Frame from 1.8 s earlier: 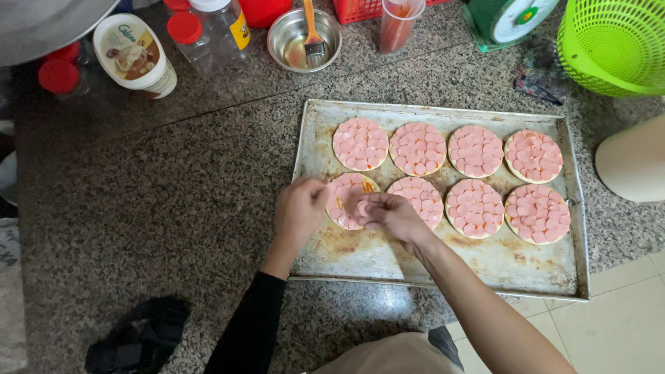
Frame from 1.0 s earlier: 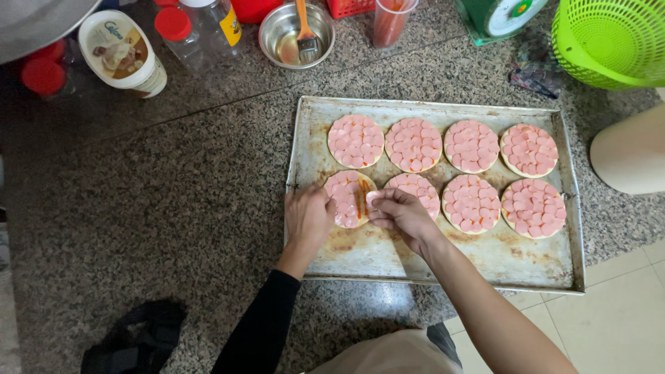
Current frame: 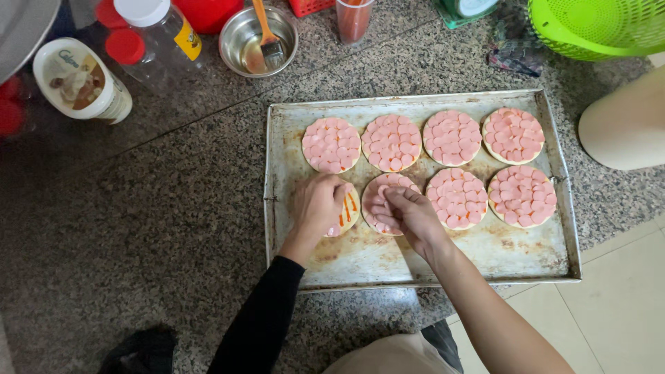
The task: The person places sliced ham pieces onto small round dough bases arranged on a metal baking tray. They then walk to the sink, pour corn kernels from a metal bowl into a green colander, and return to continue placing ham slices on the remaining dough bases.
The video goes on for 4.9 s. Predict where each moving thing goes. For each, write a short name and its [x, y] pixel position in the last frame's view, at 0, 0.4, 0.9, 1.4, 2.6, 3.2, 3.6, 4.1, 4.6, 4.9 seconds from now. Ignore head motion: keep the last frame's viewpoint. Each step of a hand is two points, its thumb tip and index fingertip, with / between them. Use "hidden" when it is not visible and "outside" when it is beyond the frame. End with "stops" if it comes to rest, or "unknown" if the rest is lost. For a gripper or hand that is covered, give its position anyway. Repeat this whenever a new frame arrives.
handful of ham slices: [383, 194] [386, 194] [365, 207] [390, 199] hidden hidden hidden hidden hidden hidden
left hand: [346, 187]/[340, 189] [339, 183]/[334, 185] [360, 194]/[354, 192] [354, 193]/[350, 195] [340, 196]/[336, 197] [351, 204]/[344, 202] [369, 182]/[362, 184] [632, 149]/[623, 132] outside outside
right hand: [390, 191]/[383, 193] [392, 191]/[384, 194] [373, 192]/[359, 196] [392, 196]/[387, 187] [396, 193]/[381, 193] [399, 195]/[387, 199] [447, 184]/[435, 184] outside outside outside

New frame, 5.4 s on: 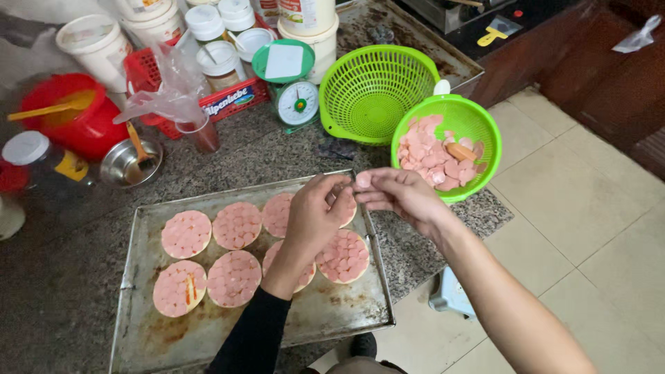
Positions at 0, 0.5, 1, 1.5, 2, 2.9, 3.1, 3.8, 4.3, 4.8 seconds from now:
handful of ham slices: [363, 182] [260, 243] [196, 280] [215, 280] [214, 283] hidden hidden hidden hidden hidden
left hand: [350, 191]/[347, 180] [240, 251]/[249, 244] [173, 290]/[173, 283] [156, 295]/[155, 298] [178, 297]/[171, 296] [144, 297]/[143, 295] [160, 306]/[160, 306] [159, 305]/[155, 308] [200, 236]/[190, 239] [361, 205]/[357, 200]
right hand: [377, 179]/[362, 178] [278, 238]/[270, 239] [213, 270]/[208, 272] [220, 273]/[216, 278] [222, 274]/[216, 285] [196, 289]/[193, 293] [203, 287]/[200, 292] [206, 284]/[204, 290] [311, 232]/[309, 229] [428, 178]/[427, 167]

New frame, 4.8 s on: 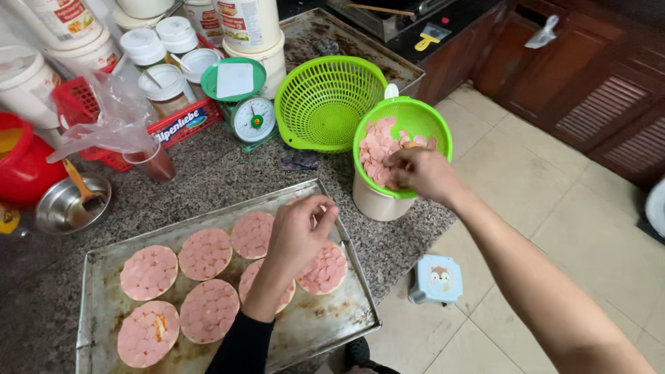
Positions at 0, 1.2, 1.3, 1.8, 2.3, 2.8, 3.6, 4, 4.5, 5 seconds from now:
handful of ham slices: hidden [319, 198] [293, 219] [192, 284] [189, 299] [192, 308] [170, 320] [150, 333] [138, 337] [180, 321]
left hand: [336, 210]/[331, 206] [311, 208]/[306, 193] [285, 219]/[282, 205] [177, 290]/[174, 282] [104, 323]/[101, 325] [136, 321]/[132, 327] [133, 317]/[134, 314] [132, 330]/[130, 332] [115, 328]/[118, 327] [135, 331]/[136, 335]
right hand: [394, 176]/[393, 166] [329, 191]/[325, 189] [301, 209]/[295, 206] [206, 267]/[200, 270] [190, 286]/[184, 291] [191, 304]/[189, 301] [168, 320]/[170, 318] [158, 326]/[158, 326] [154, 328]/[152, 324] [178, 317]/[176, 313]

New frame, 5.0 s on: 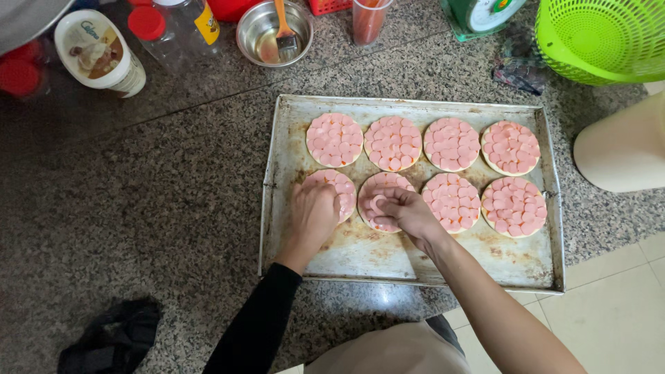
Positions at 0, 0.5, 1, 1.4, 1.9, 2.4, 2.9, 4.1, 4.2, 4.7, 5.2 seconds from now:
handful of ham slices: [377, 205] [371, 202] [376, 209] [377, 213] [434, 189] outside hidden hidden hidden hidden hidden
left hand: [336, 197]/[332, 200] [349, 188]/[339, 192] [329, 199]/[326, 200] [336, 204]/[328, 205] [321, 174]/[314, 173] [546, 159]/[538, 152] outside/[654, 149] [308, 166]/[302, 165] [304, 172]/[300, 170] [318, 176]/[315, 178] [312, 165]/[308, 167]
right hand: [379, 201]/[372, 195] [377, 194]/[365, 199] [380, 197]/[369, 193] [383, 202]/[369, 196] [459, 172]/[430, 175] outside outside [403, 168]/[391, 170] [396, 170]/[384, 173] [394, 171]/[383, 176] [401, 169]/[388, 174]

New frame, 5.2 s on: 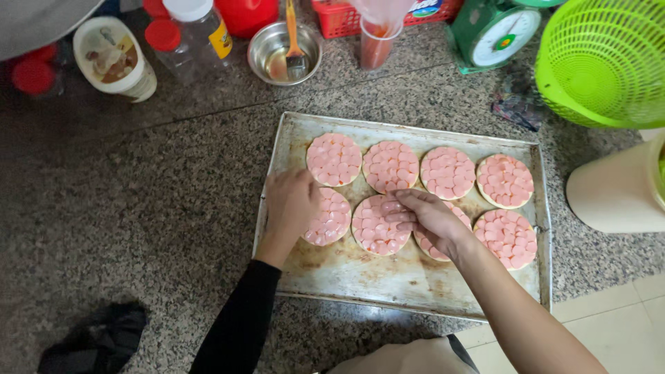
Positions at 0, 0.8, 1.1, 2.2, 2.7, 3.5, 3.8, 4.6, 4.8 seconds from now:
small green colander of ham slices: [662, 171] [662, 171] outside outside outside outside outside stops
left hand: [314, 183]/[310, 185] outside outside outside outside outside outside outside outside
right hand: [401, 193]/[389, 197] outside outside outside outside outside outside outside outside

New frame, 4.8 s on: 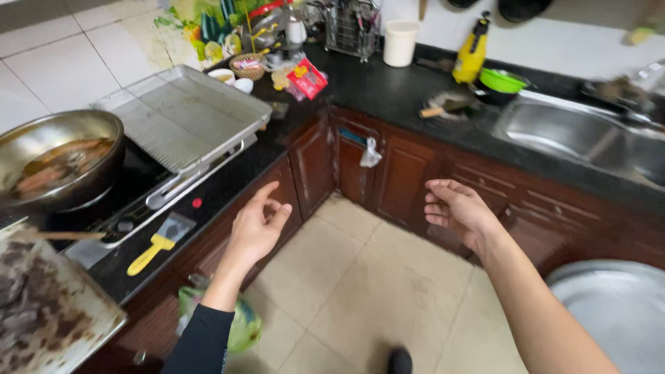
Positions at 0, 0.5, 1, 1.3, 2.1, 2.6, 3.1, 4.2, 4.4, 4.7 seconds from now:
red food packet: [308, 79] [308, 79] [308, 79] [297, 76] [296, 102] [312, 59] hidden hidden hidden hidden
left hand: [287, 209]/[274, 184] [288, 94]/[279, 90] [273, 58]/[268, 56] [289, 71]/[276, 65] [289, 101]/[284, 106] [298, 52]/[285, 54] [277, 115]/[263, 102] [225, 337]/[219, 347] [228, 358]/[221, 368] [221, 362]/[217, 371]
right hand: [436, 184]/[429, 186] [364, 81]/[360, 83] [336, 61]/[334, 63] [329, 60]/[327, 62] [325, 62]/[323, 66] [304, 48]/[302, 51] [252, 83]/[248, 93] [202, 308]/[191, 310] [191, 317]/[188, 316] [172, 316]/[167, 317]

